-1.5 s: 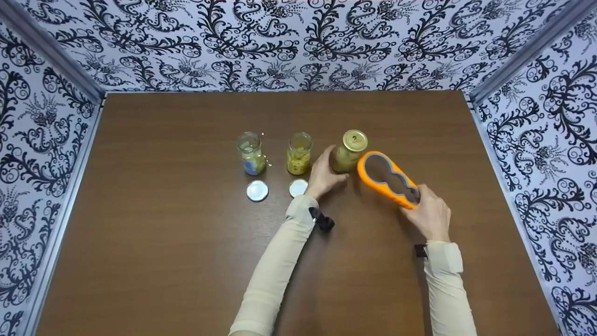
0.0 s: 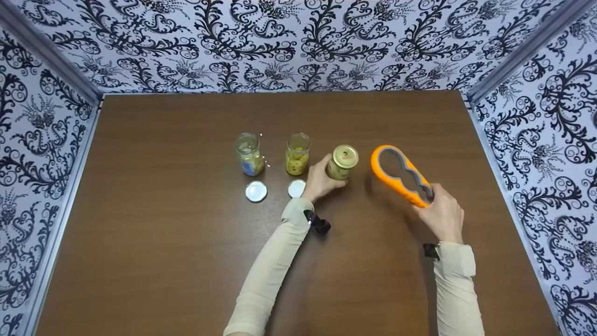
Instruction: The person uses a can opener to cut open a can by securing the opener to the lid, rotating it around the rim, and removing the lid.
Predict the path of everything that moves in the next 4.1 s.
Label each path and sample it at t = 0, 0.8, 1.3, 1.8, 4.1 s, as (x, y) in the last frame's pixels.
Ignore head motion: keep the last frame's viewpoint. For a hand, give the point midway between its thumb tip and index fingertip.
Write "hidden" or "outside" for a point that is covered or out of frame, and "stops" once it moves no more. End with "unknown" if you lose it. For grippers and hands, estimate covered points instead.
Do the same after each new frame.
orange and grey jar opener: (403, 176) (375, 171) (344, 172) (330, 177) (347, 194)
glass jar with pale yellow contents: (341, 164) (333, 177) (334, 186) (331, 190) hidden
gold jar lid with white inside: (345, 156) (336, 170) (340, 178) (336, 179) (353, 190)
left hand: (343, 174) (337, 186) (336, 194) (333, 195) unknown
right hand: (422, 200) (398, 191) (372, 184) (360, 187) (374, 182)

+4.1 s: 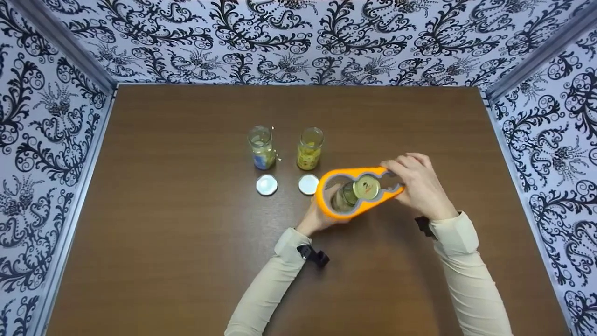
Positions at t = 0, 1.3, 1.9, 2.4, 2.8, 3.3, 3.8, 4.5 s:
orange and grey jar opener: (359, 191) (397, 163) (399, 165) (401, 169) (398, 173) (398, 177) (400, 180) (386, 190)
glass jar with pale yellow contents: hidden (354, 181) (353, 159) (354, 151) stops
gold jar lid with white inside: (367, 188) (402, 167) (404, 169) (405, 173) (403, 178) (402, 182) (404, 184) (390, 194)
right hand: (388, 180) (419, 186) (419, 189) (419, 194) (416, 199) (415, 203) (416, 206) (405, 211)

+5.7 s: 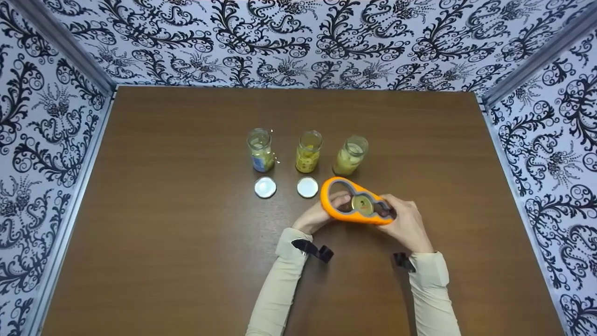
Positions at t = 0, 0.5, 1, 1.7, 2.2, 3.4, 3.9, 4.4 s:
orange and grey jar opener: (357, 202) (351, 200) (348, 199) (354, 195) (362, 193) (372, 194) stops
gold jar lid with white inside: (363, 204) (357, 202) (353, 201) (347, 195) (351, 192) hidden hidden hidden
right hand: (377, 214) (371, 211) (368, 210) (377, 207) (382, 208) (392, 210) stops

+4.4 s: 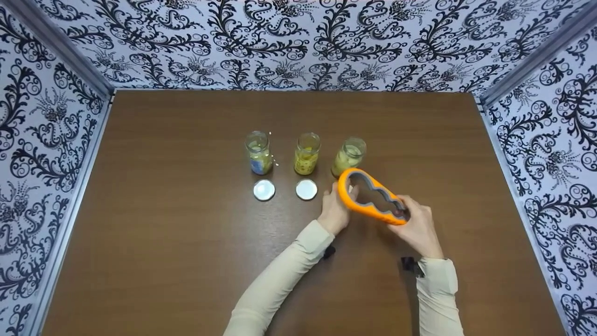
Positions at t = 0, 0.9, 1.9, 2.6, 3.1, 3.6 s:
orange and grey jar opener: (372, 197) (369, 202) (342, 218) (314, 223) (307, 224) hidden
left hand: (355, 195) (317, 191) (286, 193) stops
right hand: (392, 214) (392, 218) (368, 226) (339, 227) (328, 227) unknown

